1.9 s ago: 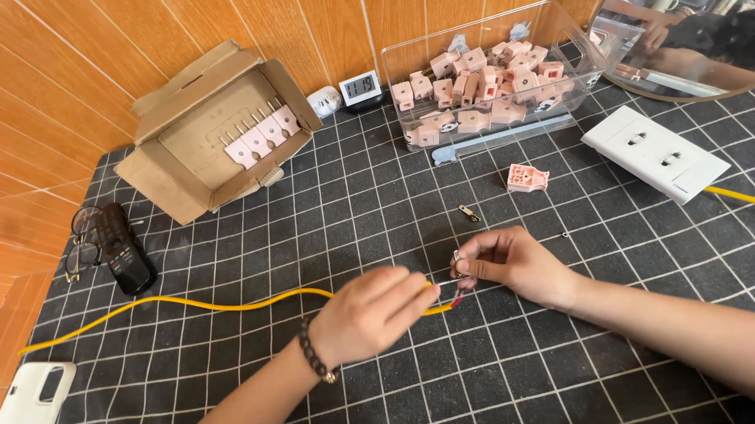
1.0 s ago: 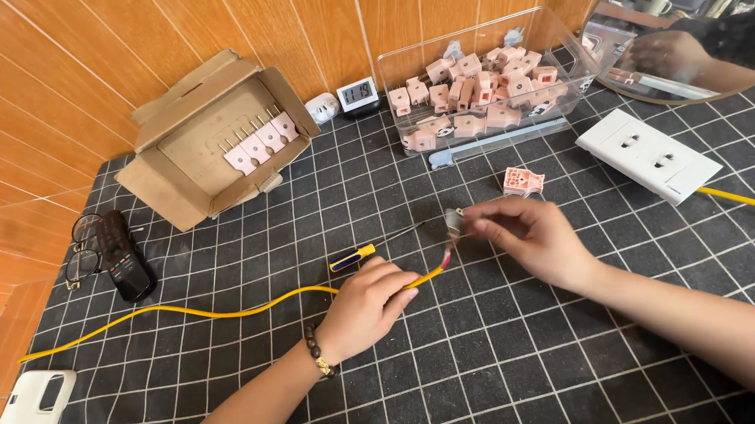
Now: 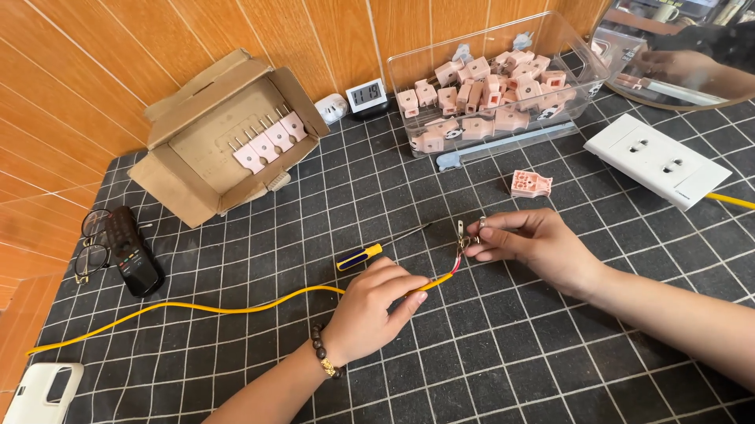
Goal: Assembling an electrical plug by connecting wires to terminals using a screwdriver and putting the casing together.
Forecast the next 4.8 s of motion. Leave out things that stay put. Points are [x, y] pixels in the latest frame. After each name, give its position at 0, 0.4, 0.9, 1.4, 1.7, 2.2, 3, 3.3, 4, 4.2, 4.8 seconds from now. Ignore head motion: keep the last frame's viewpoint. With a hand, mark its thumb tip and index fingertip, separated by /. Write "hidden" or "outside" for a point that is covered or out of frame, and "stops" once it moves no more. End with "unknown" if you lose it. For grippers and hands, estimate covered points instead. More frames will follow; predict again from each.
yellow and blue screwdriver: [373, 250] [373, 250] [373, 250] [373, 250] [373, 250] [373, 250] [387, 247] [364, 244] [389, 269] [392, 270] [399, 273]
metal plug prong: [480, 230] [474, 240] [477, 242] [480, 237] [481, 239] [479, 241] [477, 245] [476, 247] stops
left hand: [425, 295]/[428, 284] [428, 298]/[434, 287] [426, 295]/[432, 282] [418, 286]/[424, 273] [416, 282]/[420, 269] [418, 283]/[421, 273] [361, 245]/[374, 225] [356, 250]/[348, 243] [381, 266]/[389, 265] [388, 277]/[398, 265] [394, 281]/[397, 264]
right hand: [484, 234]/[467, 231] [480, 245]/[472, 240] [484, 244]/[472, 240] [483, 241]/[472, 239] [487, 240]/[478, 244] [484, 247]/[472, 244] [478, 249]/[468, 245] [478, 251]/[470, 247] [481, 259]/[471, 253] stops

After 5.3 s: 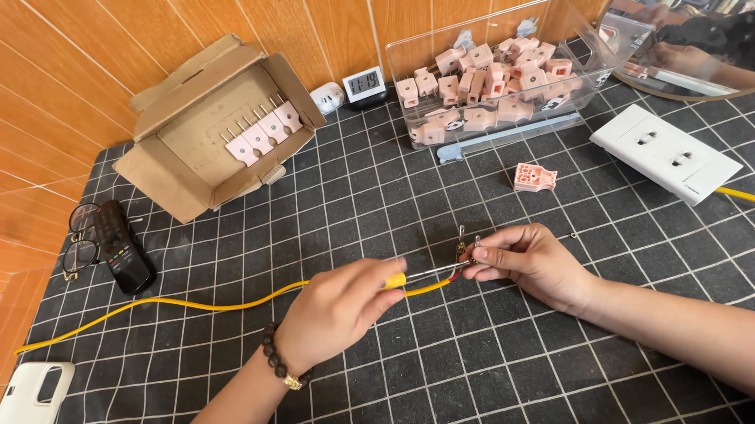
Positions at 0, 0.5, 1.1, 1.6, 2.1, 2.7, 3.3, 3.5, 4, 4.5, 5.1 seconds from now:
yellow and blue screwdriver: [396, 280] [417, 276] [371, 247] stops
yellow cable: [237, 306] [239, 307] [236, 310] [233, 319] [229, 319] [236, 325] [240, 338] [241, 340] [242, 346] stops
metal plug prong: [475, 249] [475, 247] [474, 240] [454, 209] [427, 204] [457, 231] [487, 242] [484, 238] [479, 239] [485, 240] [485, 235]
pink plug casing half: [534, 175] [534, 175] [534, 175] [534, 175] [531, 182] [493, 233] [476, 248] [475, 244] [474, 247] [476, 247] [475, 253]
left hand: [401, 296]/[400, 266] [403, 284]/[409, 272] [376, 254]/[377, 240] [405, 283]/[416, 278] [407, 282]/[421, 278] [419, 297]/[435, 277] [423, 300]/[447, 277] [420, 299]/[446, 278] [421, 301]/[446, 280] [422, 302]/[447, 281] [430, 304]/[452, 286]
right hand: [480, 256]/[470, 252] [480, 254]/[470, 250] [477, 244]/[465, 239] [531, 180]/[526, 155] [522, 193]/[528, 169] [491, 244]/[465, 224] [473, 267]/[451, 240] [475, 262]/[453, 237] [474, 259]/[452, 238] [473, 260]/[453, 238] [478, 245]/[451, 241]

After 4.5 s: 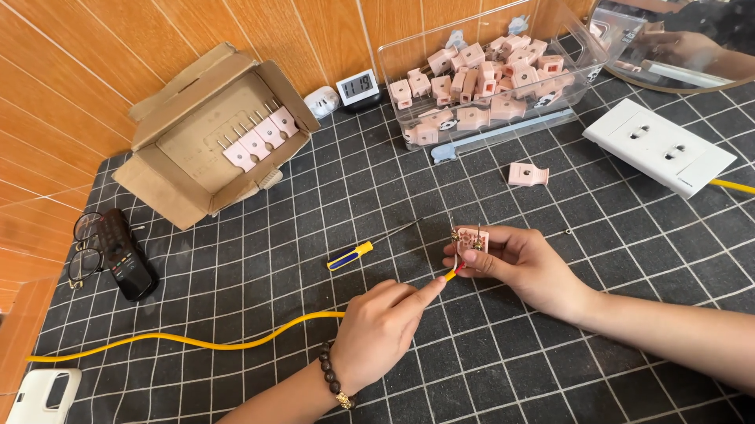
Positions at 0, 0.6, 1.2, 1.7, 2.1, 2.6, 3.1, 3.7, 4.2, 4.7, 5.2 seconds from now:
yellow cable: [245, 345] [246, 345] [245, 347] [244, 348] [248, 346] [217, 344] [235, 344] [245, 349] stops
pink plug casing half: [471, 245] [470, 251] [467, 260] [463, 271] [466, 275] [462, 279] [462, 289] [461, 285] [461, 280] [468, 285] [463, 276]
pink plug casing half: [527, 174] [527, 174] [527, 174] [527, 174] [527, 174] [527, 174] [519, 203] [416, 270] [428, 270] [458, 285] [454, 279]
left hand: [419, 300]/[443, 280] [426, 302]/[447, 284] [446, 323]/[458, 301] [444, 269]/[445, 250] [455, 254]/[456, 244] [474, 205]/[477, 202] [498, 225]/[514, 202] [417, 288]/[416, 251] [436, 293]/[431, 264] [457, 305]/[459, 278] [453, 299]/[454, 274]
right hand: [468, 258]/[448, 237] [473, 243]/[447, 239] [467, 253]/[441, 254] [447, 251]/[436, 276] [442, 257]/[446, 291] [451, 275]/[440, 291] [451, 291]/[440, 301] [451, 281]/[436, 294] [450, 278]/[439, 297] [452, 287]/[441, 294] [458, 306]/[434, 281]

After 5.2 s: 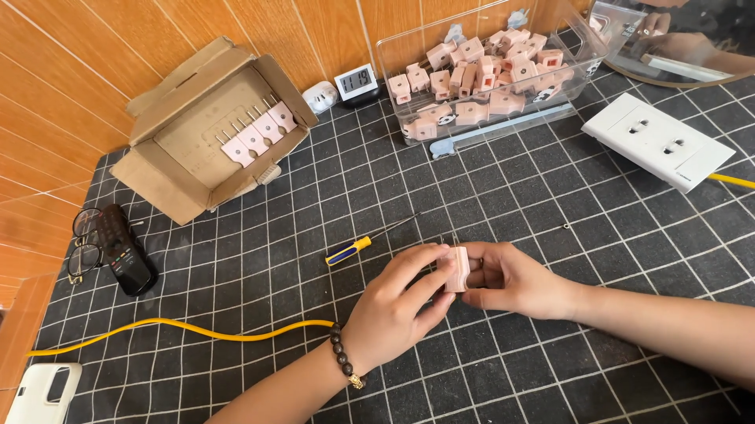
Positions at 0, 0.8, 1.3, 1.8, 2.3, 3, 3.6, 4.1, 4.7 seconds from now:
yellow cable: [250, 338] [249, 337] [246, 332] [250, 348] [250, 349] [245, 348] [239, 353] stops
pink plug casing half: [464, 269] [468, 265] [452, 289] [454, 301] [457, 304] [435, 282] [435, 286] [443, 302] [452, 319]
pink plug casing half: [454, 270] [460, 267] [452, 298] [448, 306] [452, 309] [432, 283] [431, 287] [439, 304] [447, 321]
left hand: [453, 291]/[454, 266] [460, 300]/[463, 275] [460, 312]/[429, 305] [453, 310]/[448, 338] [448, 299]/[440, 322] [424, 262]/[410, 301] [428, 266]/[418, 307] [435, 287]/[437, 310] [446, 308]/[422, 327]
right hand: [458, 299]/[434, 274] [450, 286]/[444, 283] [449, 321]/[431, 236] [451, 342]/[421, 259] [450, 317]/[451, 310] [542, 232]/[529, 232] [575, 227]/[573, 250] [480, 253]/[474, 251] [455, 310]/[442, 313]

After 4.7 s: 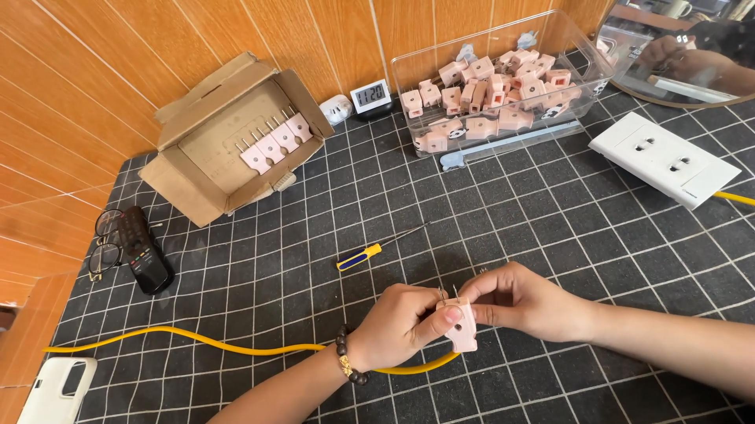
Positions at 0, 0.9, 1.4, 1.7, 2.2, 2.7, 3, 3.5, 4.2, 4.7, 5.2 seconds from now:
yellow and blue screwdriver: [373, 250] [374, 247] [373, 225] [402, 266] [411, 271] [413, 270] [412, 270] [410, 274] [420, 274] [415, 270] [413, 272]
yellow cable: [260, 352] [258, 322] [260, 311] [261, 311] [262, 308] stops
pink plug casing half: [462, 325] [482, 245] [480, 231] [480, 231] [481, 230] [480, 230] stops
pink plug casing half: [458, 326] [480, 248] [479, 234] [478, 234] [475, 234] [471, 233] [467, 236] [472, 235] [467, 237] stops
left hand: [457, 313]/[432, 333] [365, 254]/[374, 226] [374, 229]/[369, 218] [405, 275]/[399, 258] [415, 276]/[407, 267] [429, 294]/[411, 255] [417, 283]/[409, 264] [417, 282]/[406, 270] [424, 291]/[418, 269] [415, 282]/[412, 264] [425, 290]/[414, 252]
right hand: [465, 317]/[452, 320] [476, 260]/[477, 253] [474, 247]/[474, 237] [482, 247]/[478, 239] [479, 252]/[476, 237] [475, 252]/[474, 237] [471, 257]/[470, 243] [478, 250]/[472, 235] [472, 255]/[470, 241] stops

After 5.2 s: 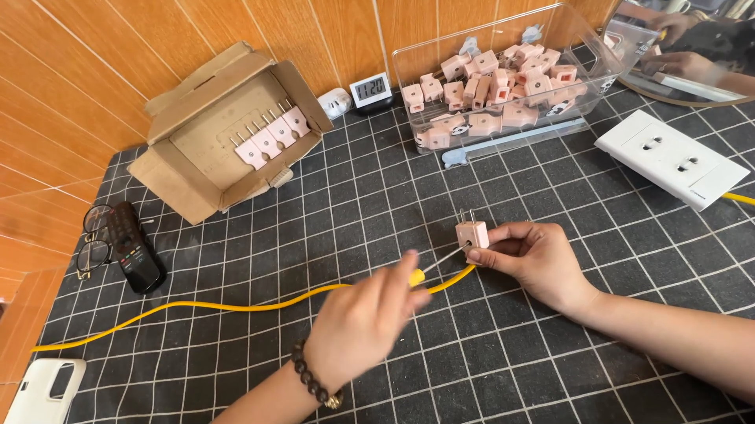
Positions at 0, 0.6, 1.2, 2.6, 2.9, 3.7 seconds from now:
yellow and blue screwdriver: [415, 278] [414, 275] [427, 277] [350, 234] stops
yellow cable: [255, 307] [254, 308] [254, 309] [218, 308] [216, 315] [223, 355]
pink plug casing half: [479, 237] [478, 239] [475, 240] [448, 299] [439, 288] [440, 313]
pink plug casing half: [468, 239] [467, 241] [466, 242] [448, 302] [440, 290] [438, 316]
white power strip: [671, 159] [671, 159] [671, 159] [671, 159] [653, 157] [468, 321]
left hand: [427, 295]/[416, 257] [418, 292]/[415, 263] [434, 306]/[428, 290] [438, 313]/[438, 287] [431, 300]/[430, 274] [449, 323]/[439, 302]
right hand: [473, 258]/[472, 244] [473, 260]/[471, 247] [469, 260]/[468, 248] [493, 292]/[488, 212] [644, 205]/[709, 176] [496, 366]/[462, 276]

